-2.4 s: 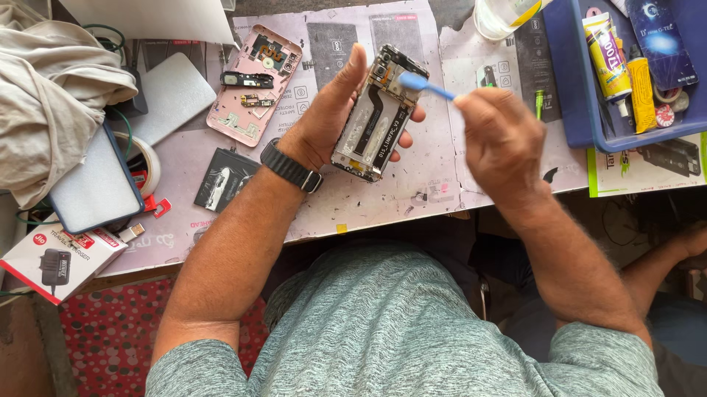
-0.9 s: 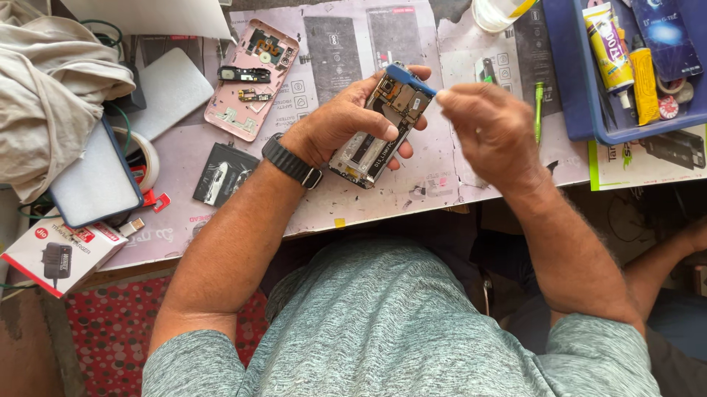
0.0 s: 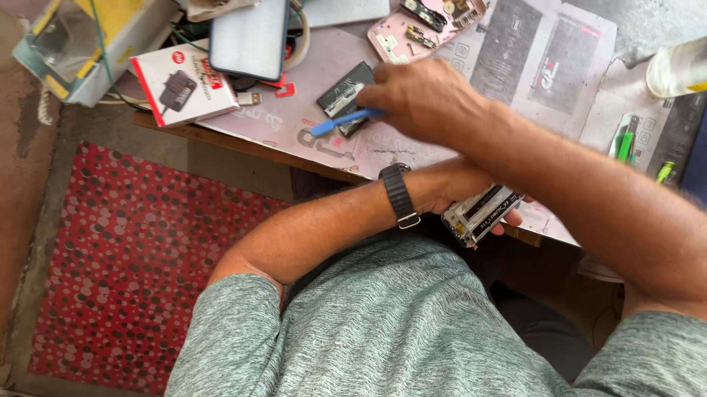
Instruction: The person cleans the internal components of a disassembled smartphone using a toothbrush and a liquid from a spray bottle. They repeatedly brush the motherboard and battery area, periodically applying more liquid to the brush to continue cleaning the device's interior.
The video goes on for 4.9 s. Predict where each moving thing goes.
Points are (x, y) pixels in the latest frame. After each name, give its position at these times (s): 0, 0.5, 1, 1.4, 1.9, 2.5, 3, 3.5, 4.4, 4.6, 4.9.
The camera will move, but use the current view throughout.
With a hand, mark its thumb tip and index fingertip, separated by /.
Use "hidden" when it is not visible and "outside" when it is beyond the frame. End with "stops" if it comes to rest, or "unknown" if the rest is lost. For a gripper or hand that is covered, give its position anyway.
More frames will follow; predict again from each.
disassembled smartphone: (486, 210) (555, 119) (552, 127) (553, 129) (555, 130) (564, 129) (558, 132) (553, 132) (544, 129) (543, 131) (538, 135)
blue toothbrush: (370, 112) (685, 25) (648, 113) (625, 128) (648, 135) (654, 145) (622, 162) (676, 147) (643, 190) (650, 186) (637, 195)
left hand: (522, 172)/(527, 191) (570, 124)/(632, 74) (562, 141)/(625, 95) (563, 144)/(625, 99) (568, 144)/(623, 99) (577, 144)/(628, 102) (572, 145)/(622, 104) (571, 143)/(601, 117) (574, 131)/(586, 116) (574, 132)/(582, 119) (571, 136)/(582, 120)
right hand: (366, 117)/(361, 101) (661, 49)/(675, 20) (647, 131)/(656, 104) (624, 140)/(633, 113) (636, 149)/(658, 122) (639, 158)/(657, 134) (630, 165)/(636, 143) (663, 161)/(682, 134) (613, 178)/(639, 173) (616, 184)/(636, 171) (598, 180)/(620, 173)

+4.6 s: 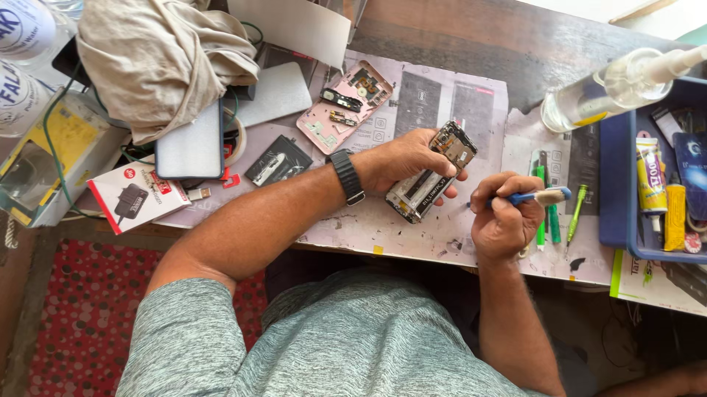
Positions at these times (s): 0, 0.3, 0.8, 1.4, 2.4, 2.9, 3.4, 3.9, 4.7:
blue toothbrush: (521, 198) (515, 207) (525, 200) (542, 167) (522, 176) (563, 172) (514, 167) (503, 168) (540, 177)
left hand: (451, 168)/(458, 157) (452, 172)/(460, 158) (456, 170)/(465, 160) (463, 174)/(471, 164) (448, 116)/(468, 156) (454, 108)/(467, 151) (459, 123)/(467, 158) (463, 124)/(469, 159) (468, 127)/(470, 156)
right hand: (499, 202)/(507, 189) (485, 201)/(497, 193) (494, 187)/(500, 180) (565, 156)/(516, 123) (538, 193)/(493, 143) (545, 180)/(534, 159) (500, 164)/(507, 167) (492, 166)/(494, 161) (526, 167)/(535, 159)

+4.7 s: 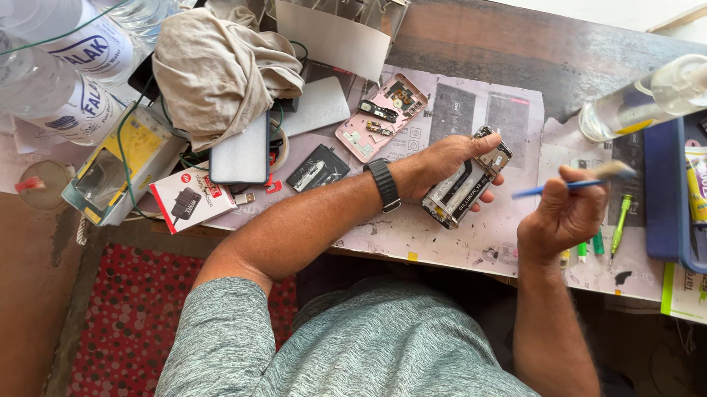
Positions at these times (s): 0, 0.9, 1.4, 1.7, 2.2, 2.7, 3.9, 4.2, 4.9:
blue toothbrush: (572, 184) (611, 118) (661, 187) (528, 207) (518, 172) (526, 95) (543, 155) (553, 133) (537, 182)
left hand: (497, 135)/(499, 165) (502, 152)/(498, 162) (499, 160)/(498, 171) (495, 156)/(507, 165) (494, 154)/(491, 170) (489, 158)/(489, 162) (491, 163)/(491, 167) (489, 162)/(488, 169) (466, 190)/(512, 155)
right hand: (558, 174)/(567, 167) (621, 68)/(585, 85) (521, 132)/(479, 135) (539, 171)/(497, 162) (515, 180)/(504, 166) (510, 119)/(502, 114) (532, 182)/(517, 136) (517, 147)/(529, 85) (531, 191)/(537, 174)

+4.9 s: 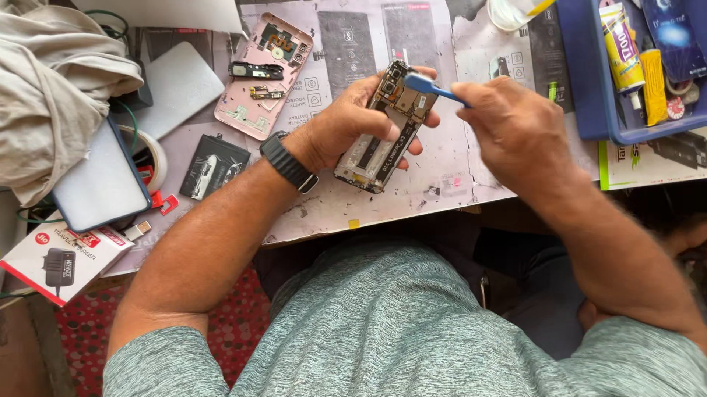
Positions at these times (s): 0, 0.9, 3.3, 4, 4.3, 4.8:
disassembled smartphone: (387, 127) (389, 137) (373, 103) (373, 108) (370, 103) (373, 112)
blue toothbrush: (462, 99) (437, 118) (460, 123) stops
clear spray bottle: (517, 11) (517, 11) outside (533, 181) (471, 175) (471, 152)
left hand: (386, 135)/(429, 74) (388, 144)/(437, 85) (389, 94)/(400, 62) (388, 82)/(405, 69) (342, 27)/(409, 63) (359, 37)/(409, 78)
right hand: (459, 111)/(460, 90) (439, 117)/(429, 98) outside (521, 183)/(520, 53) (429, 167)/(472, 89) (437, 134)/(486, 66)

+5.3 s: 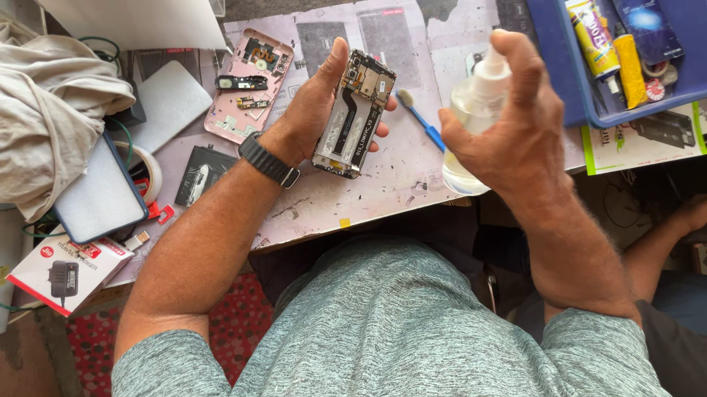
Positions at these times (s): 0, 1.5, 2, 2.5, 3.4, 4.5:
disassembled smartphone: (353, 114) (355, 110) (348, 114) (353, 117) (359, 127) (359, 135)
blue toothbrush: (431, 131) (431, 131) (404, 119) (395, 100) (444, 20) (397, 89)
clear spray bottle: (475, 121) hidden (443, 12) stops
left hand: (334, 45)/(387, 78) (336, 38)/(383, 75) (314, 39)/(381, 62) (323, 52)/(386, 59) (372, 129)/(397, 69) (374, 145)/(403, 83)
right hand: (445, 107)/(500, 48) (487, 72)/(517, 46) (427, 135)/(435, 120) (426, 119)/(417, 105) (456, 53)/(469, 31) (421, 117)/(414, 102)

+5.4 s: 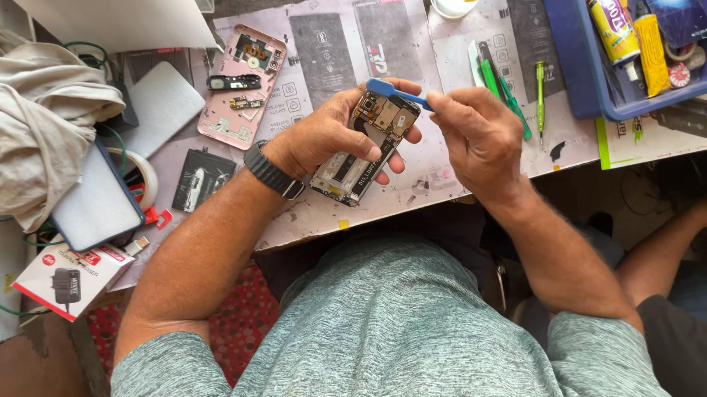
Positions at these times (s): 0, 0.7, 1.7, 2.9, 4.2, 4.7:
disassembled smartphone: (366, 144) (359, 134) (360, 131) (370, 120) stops
blue toothbrush: (429, 106) (440, 128) (466, 113) (433, 111) (436, 132) (432, 132)
left hand: (374, 156)/(416, 88) (364, 144)/(404, 79) (361, 132)/(389, 96) (377, 110)/(374, 85) (389, 109)/(379, 90) (389, 110)/(373, 93)
right hand: (437, 116)/(435, 100) (453, 128)/(448, 115) (451, 131)/(450, 110) (398, 123)/(399, 113) (444, 153)/(432, 125) (442, 156)/(434, 129)

